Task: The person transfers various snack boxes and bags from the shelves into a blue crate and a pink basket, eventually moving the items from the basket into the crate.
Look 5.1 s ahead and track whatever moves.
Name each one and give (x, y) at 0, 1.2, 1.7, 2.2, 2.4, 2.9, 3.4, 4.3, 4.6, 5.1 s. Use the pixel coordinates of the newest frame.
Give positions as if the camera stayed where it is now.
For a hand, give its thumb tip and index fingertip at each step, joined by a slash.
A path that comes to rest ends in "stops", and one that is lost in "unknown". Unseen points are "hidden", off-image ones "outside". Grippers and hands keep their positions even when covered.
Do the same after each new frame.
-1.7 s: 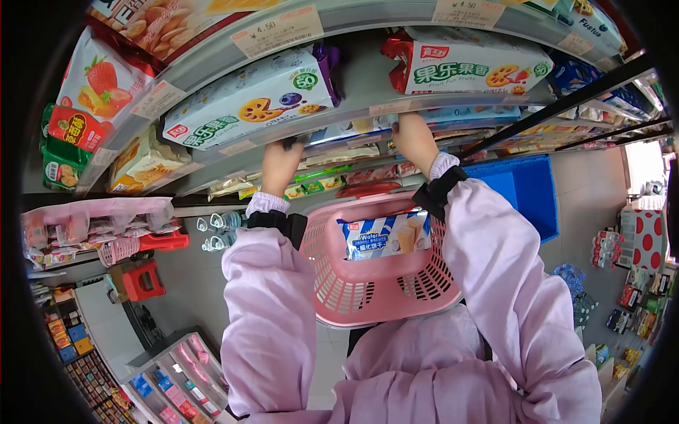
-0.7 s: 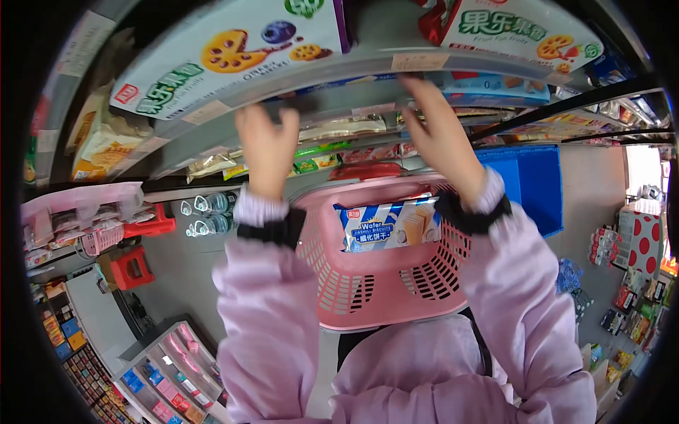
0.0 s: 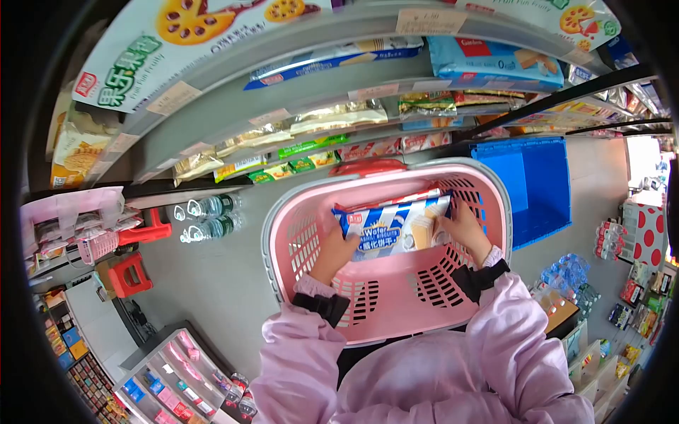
blue and white wafer pack: (394, 227) (325, 73) (333, 75) (327, 77) stops
light blue Garden wafer pack: (495, 64) (495, 64) (495, 64) (495, 64) (495, 64) (507, 74) (498, 65) (516, 67) (515, 65) (511, 63)
left hand: (356, 237)/(352, 226) (253, 115)/(232, 75) (258, 114)/(236, 81) (456, 113)/(447, 74) (492, 83)/(478, 46) (483, 39)/(469, 34) (457, 33)/(446, 18) (493, 54)/(478, 30) (486, 56)/(472, 27) (472, 120)/(450, 70)
right hand: (439, 220)/(449, 197) (414, 81)/(431, 36) (426, 92)/(440, 41) (560, 81)/(562, 66) (549, 62)/(545, 56) (538, 52)/(537, 49) (549, 51)/(545, 50) (576, 62)/(571, 56) (574, 62)/(573, 56) (559, 122)/(576, 103)

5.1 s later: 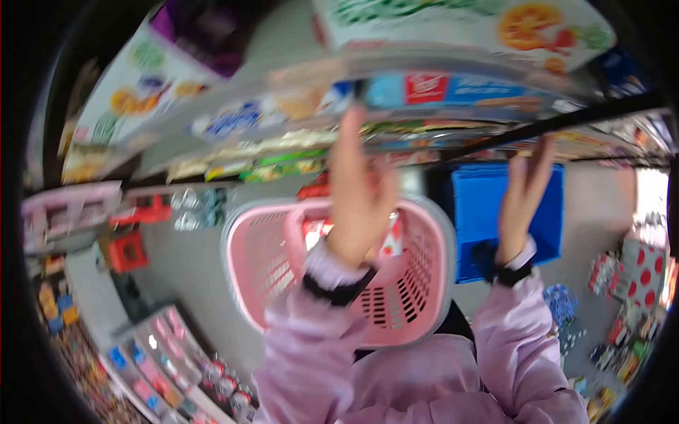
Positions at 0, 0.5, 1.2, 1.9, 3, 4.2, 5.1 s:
red and white wafer pack: (387, 235) (349, 233) (359, 232) (227, 217) (184, 126) (186, 124) hidden
red and white wafer pack: hidden hidden hidden (346, 236) (346, 236) (347, 234) (152, 168)
left hand: (382, 162)/(351, 112) (321, 249)/(311, 232) (320, 243)/(315, 233) (161, 264)/(149, 241) (151, 138)/(152, 136) (316, 245)/(299, 233) (127, 200)/(117, 185)
right hand: (516, 161)/(547, 138) (387, 255)/(406, 236) (382, 242)/(386, 241) (240, 272)/(244, 220) (170, 137)/(177, 129) (374, 245)/(380, 226) (173, 199)/(172, 155)

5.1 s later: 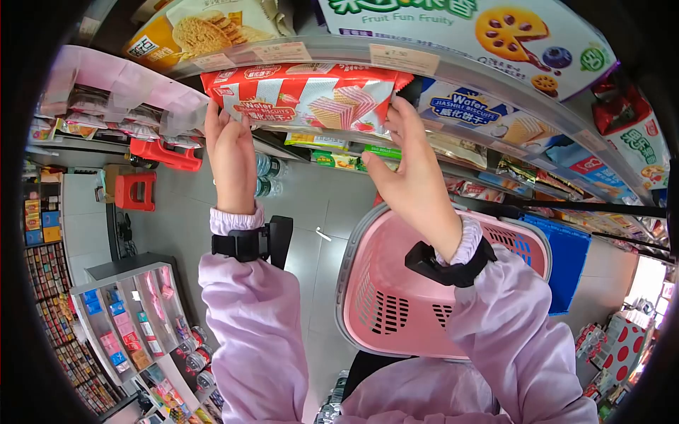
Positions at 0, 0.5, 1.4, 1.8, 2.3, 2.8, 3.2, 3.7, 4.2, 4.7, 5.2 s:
red and white wafer pack: (306, 99) (298, 84) (308, 84) stops
left hand: (238, 123)/(218, 97) (250, 109)/(221, 80) (272, 127)/(236, 104) (361, 288)/(375, 274) (491, 335)/(502, 326) (556, 384)/(568, 374) (560, 412)/(574, 402) (540, 423)/(553, 413) (557, 406)/(566, 395) (473, 400)/(483, 389) (308, 242)/(313, 228)
right hand: (370, 157)/(399, 102) (362, 126)/(391, 74) (393, 183)/(407, 129) (461, 318)/(462, 294) (524, 357)/(528, 342) (571, 397)/(579, 387) outside/(554, 421) outside/(555, 420) (562, 413)/(568, 404) (544, 400)/(547, 390) (434, 299)/(426, 268)

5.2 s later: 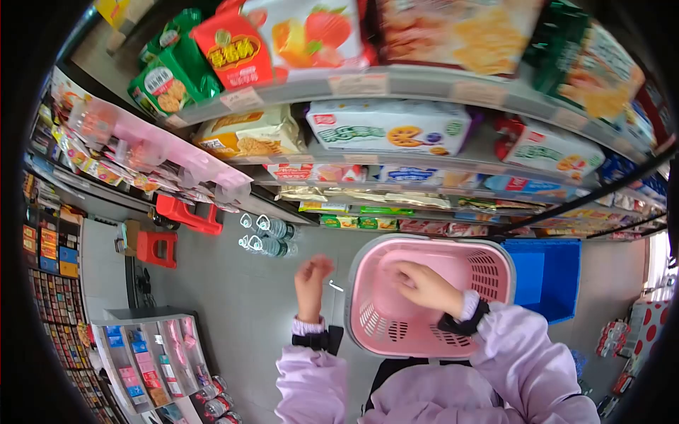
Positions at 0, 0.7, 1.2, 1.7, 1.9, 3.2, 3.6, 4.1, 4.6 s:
cream soda cracker bag: (300, 194) (300, 194) (292, 206) (311, 266) (357, 293) (512, 283) (500, 282) stops
left hand: (323, 265)/(325, 257) (305, 195)/(307, 196) (291, 222)/(289, 215) (324, 329)/(310, 313) (376, 369)/(366, 351) (503, 290)/(499, 286) (498, 289)/(497, 287) (535, 300)/(533, 289) (494, 295)/(496, 283)
right hand: (398, 286)/(391, 269) (315, 203)/(316, 201) (304, 196)/(300, 200) (331, 296)/(328, 275) (399, 340)/(392, 300) (521, 295)/(521, 285) (507, 298)/(510, 288) (525, 306)/(524, 299) (541, 291)/(539, 276)

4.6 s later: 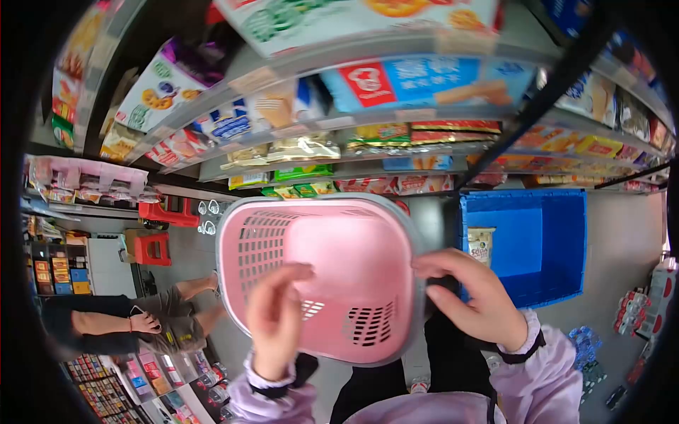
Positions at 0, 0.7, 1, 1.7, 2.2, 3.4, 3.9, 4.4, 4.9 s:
cream soda cracker bag: (249, 156) (246, 163) (237, 170) (187, 250) (545, 285) (510, 219) stops
left hand: (296, 288)/(301, 267) (230, 155)/(229, 152) (219, 159)/(225, 158) (174, 298)/(182, 285) (515, 317)/(507, 305) (501, 280)/(509, 258) (279, 160)/(272, 155) (278, 150)/(279, 146) (267, 165)/(264, 166)
right hand: (431, 292)/(419, 260) (242, 161)/(247, 155) (234, 167)/(241, 155) (212, 311)/(200, 272) (550, 333)/(564, 301) (479, 231)/(473, 212) (342, 153)/(345, 144) (337, 147)/(344, 142) (347, 141)/(343, 146)

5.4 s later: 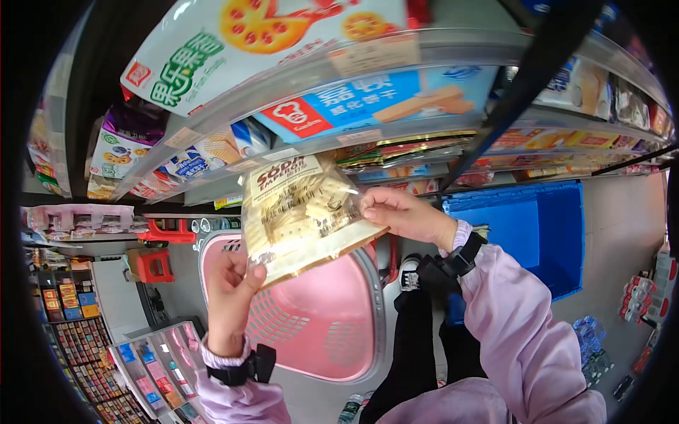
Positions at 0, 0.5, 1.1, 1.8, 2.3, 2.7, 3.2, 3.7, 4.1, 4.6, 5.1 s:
cream soda cracker bag: (304, 215) (522, 289) (479, 257) (480, 251) (480, 251) (480, 251) (480, 251) hidden hidden hidden hidden
yellow and green rice cracker bag: (359, 161) (359, 161) (359, 161) (359, 161) (328, 173) (388, 205) (494, 261) (481, 251) stops
red rice cracker bag: (424, 148) (424, 148) (424, 148) (424, 148) (424, 148) (424, 148) (424, 148) (424, 148) (424, 148) (410, 153) (427, 191)
left hand: (261, 268)/(251, 262) (491, 363)/(479, 353) (471, 287)/(465, 279) (332, 202)/(324, 173) (310, 173)/(309, 178) (350, 264)/(340, 262) (489, 292)/(485, 288) (491, 296)/(486, 280) (401, 186)/(387, 154) (385, 154)/(384, 162) (381, 257)/(393, 262)
right hand: (366, 214)/(367, 218) (555, 318)/(556, 317) (499, 279)/(498, 277) (391, 189)/(393, 172) (351, 177)/(353, 176) (431, 267)/(433, 264) (520, 288)/(521, 283) (491, 281)/(491, 274) (438, 147)/(428, 144) (441, 144)/(439, 140) (455, 212)/(455, 211)

